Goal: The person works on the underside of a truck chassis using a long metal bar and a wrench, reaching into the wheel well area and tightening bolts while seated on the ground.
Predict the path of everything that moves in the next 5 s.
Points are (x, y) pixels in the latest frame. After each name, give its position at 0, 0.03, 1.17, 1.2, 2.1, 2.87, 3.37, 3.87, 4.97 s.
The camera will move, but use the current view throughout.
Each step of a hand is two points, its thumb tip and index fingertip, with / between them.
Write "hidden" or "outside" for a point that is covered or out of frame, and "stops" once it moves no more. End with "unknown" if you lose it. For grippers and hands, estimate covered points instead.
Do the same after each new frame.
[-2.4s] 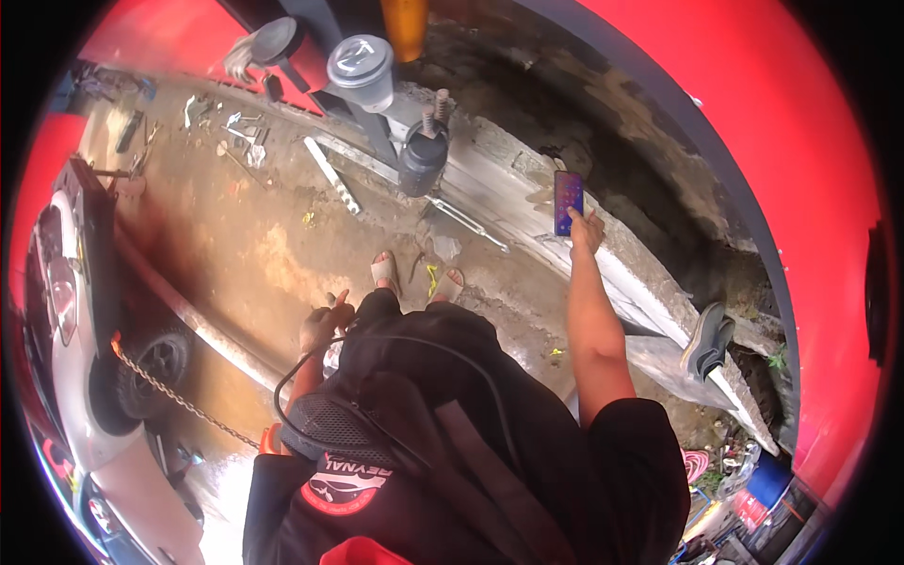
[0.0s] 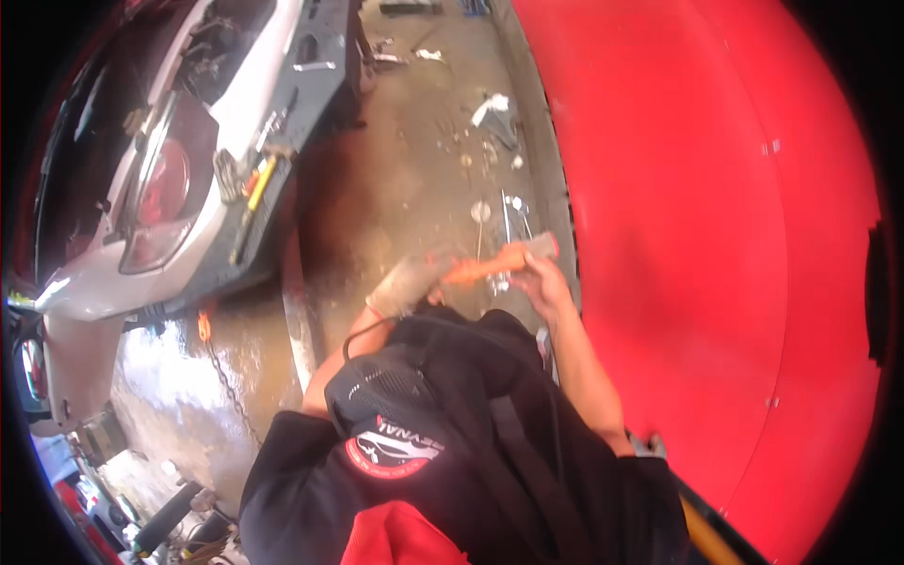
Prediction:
left hand: (454, 261)/(463, 263) (455, 255)/(463, 257) outside outside outside outside outside outside outside
right hand: (525, 253)/(512, 246) (526, 248)/(513, 240) (439, 6)/(439, 3) (441, 2)/outside outside outside outside outside outside

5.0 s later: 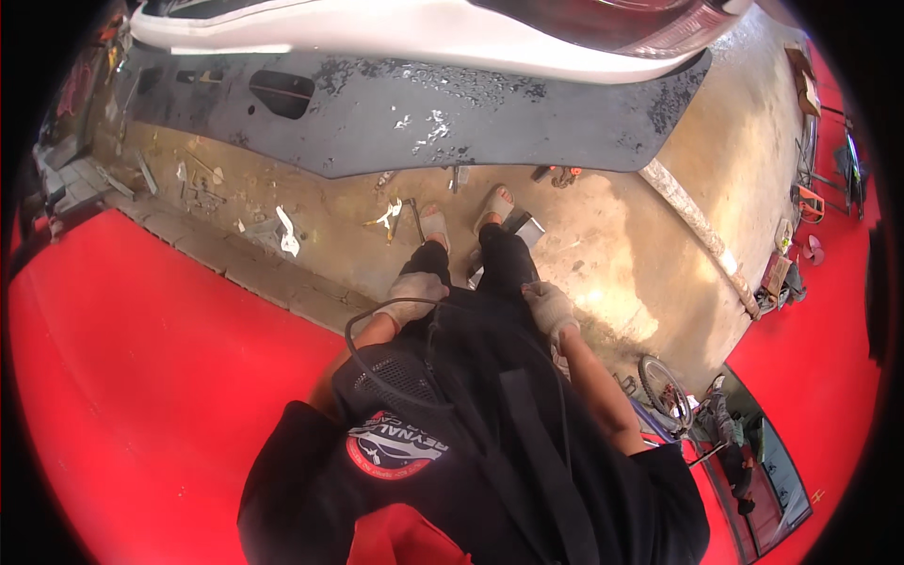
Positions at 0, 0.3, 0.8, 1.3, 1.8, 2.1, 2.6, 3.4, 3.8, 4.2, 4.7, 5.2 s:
yellow-handled locking pliers: (388, 216) (388, 216) (388, 216) (388, 216) (388, 216) (388, 216) (388, 216) (388, 216) (375, 221) (354, 230) (515, 165) (510, 55)
left hand: (443, 293)/(433, 294) (445, 300)/(438, 302) (395, 163)/(394, 160) (464, 178)/(460, 162) (522, 199)/(526, 186) (536, 199)/(538, 190) (487, 181)/(487, 172) (393, 220)/(378, 211) (403, 212)/(390, 212) (347, 217)/(341, 203) (512, 162)/(506, 145) (509, 43)/(505, 41)
right hand: (526, 298)/(532, 296) (541, 297)/(544, 299) (494, 180)/(493, 170) (453, 164)/(448, 152) (485, 172)/(481, 156) (474, 180)/(474, 155) (438, 140)/(453, 106) (506, 161)/(508, 162) (505, 172)/(503, 169) (486, 182)/(478, 173) (593, 175)/(595, 170) (587, 207)/(598, 210)

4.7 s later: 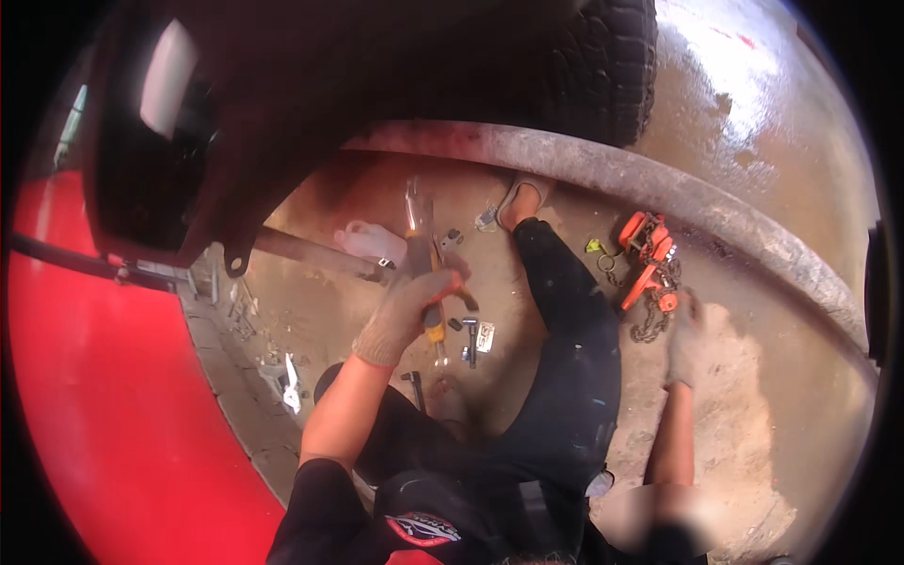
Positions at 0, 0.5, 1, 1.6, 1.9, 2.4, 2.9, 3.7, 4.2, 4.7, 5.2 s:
yellow-handled locking pliers: (424, 268) (453, 92) (429, 79) (421, 83) (420, 81) (404, 86) (410, 80) (405, 79) (405, 113) (400, 89) (396, 89)
left hand: (454, 274)/(456, 249) (440, 87)/(441, 90) (402, 55)/(404, 59) (402, 52)/(398, 52) (390, 57)/(387, 54) (383, 57)/(371, 56) (388, 52)/(390, 53) (386, 54)/(388, 56) (387, 97)/(389, 100) (387, 64)/(382, 65) (380, 64)/(376, 64)
right hand: (683, 295)/(686, 287) (691, 365)/(708, 365) stops

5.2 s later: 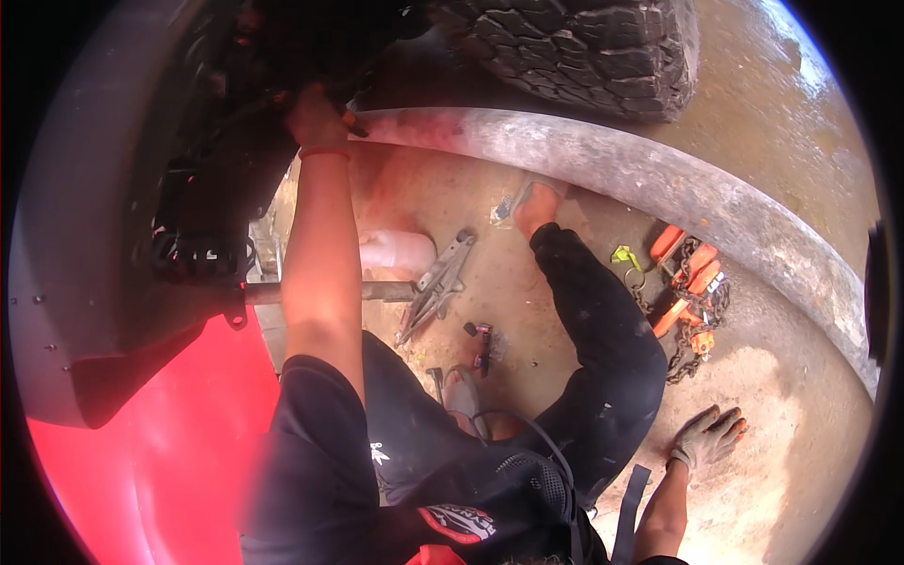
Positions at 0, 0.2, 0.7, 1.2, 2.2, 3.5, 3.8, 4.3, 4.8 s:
left hand: (321, 81)/(321, 80) (314, 78)/(318, 74) (335, 81)/(339, 77) (314, 72)/(325, 68) (314, 78)/(308, 73) (368, 74)/(366, 81) (412, 50)/(408, 60) (304, 71)/(304, 71) (323, 62)/(320, 60)
right hand: (717, 407)/(740, 408) (717, 406)/(739, 407) (721, 414)/(743, 416) (719, 409)/(742, 410) (717, 408)/(740, 409) (602, 218)/(609, 206) (452, 90)/(463, 84) (395, 118)/(406, 83) (382, 110)/(387, 92)

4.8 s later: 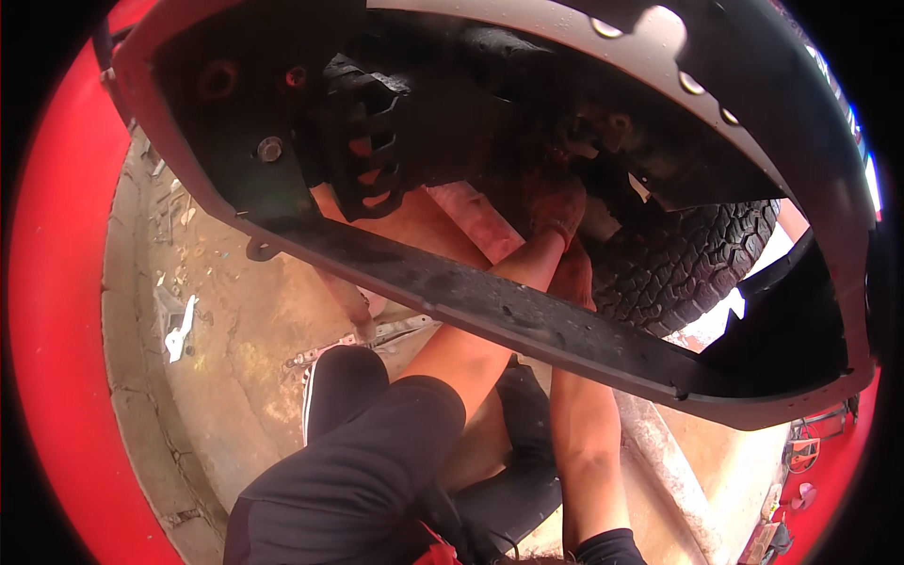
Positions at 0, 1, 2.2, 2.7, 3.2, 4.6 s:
yellow-handled locking pliers: hidden (552, 175) hidden (518, 186) stops
left hand: (557, 157)/(547, 145) (577, 176)/(557, 174) (472, 294)/(473, 282) (459, 295)/(464, 285) (420, 297)/(430, 272) (307, 445)/(303, 440)
right hand: (548, 227)/(545, 212) (563, 209)/(556, 198) (502, 181)/(497, 162) (413, 439)/(413, 433) (400, 426)/(403, 430) (534, 346)/(530, 348)

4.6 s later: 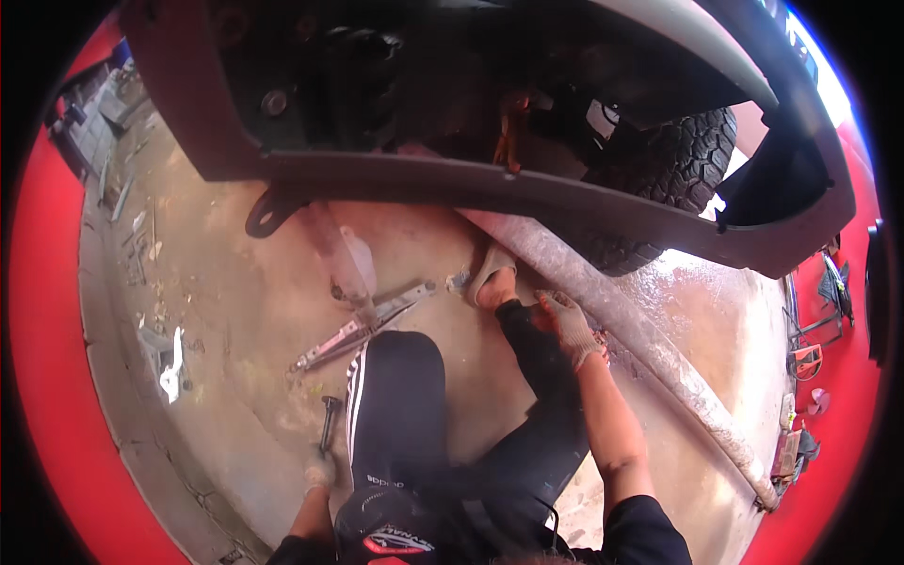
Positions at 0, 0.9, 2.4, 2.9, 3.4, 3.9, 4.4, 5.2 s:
long black wrench bar: (326, 432) (446, 262) hidden hidden (399, 319) (425, 342) (383, 355) (338, 339)
small dark socket: hidden hidden hidden hidden (466, 329) (484, 337) (483, 358) hidden
left hand: (332, 443)/(326, 439) (477, 190)/(489, 183) (471, 193)/(471, 173) (404, 275)/(409, 246) (366, 333)/(373, 311) (404, 362)/(401, 339) (339, 371)/(335, 348) (321, 337)/(324, 324)
right hand: (544, 291)/(539, 294) (474, 112)/(475, 99) (483, 123)/(489, 100) (508, 233)/(488, 233) (481, 312)/(469, 312) (494, 321)/(478, 332) (491, 340)/(486, 341) (419, 371)/(419, 357)

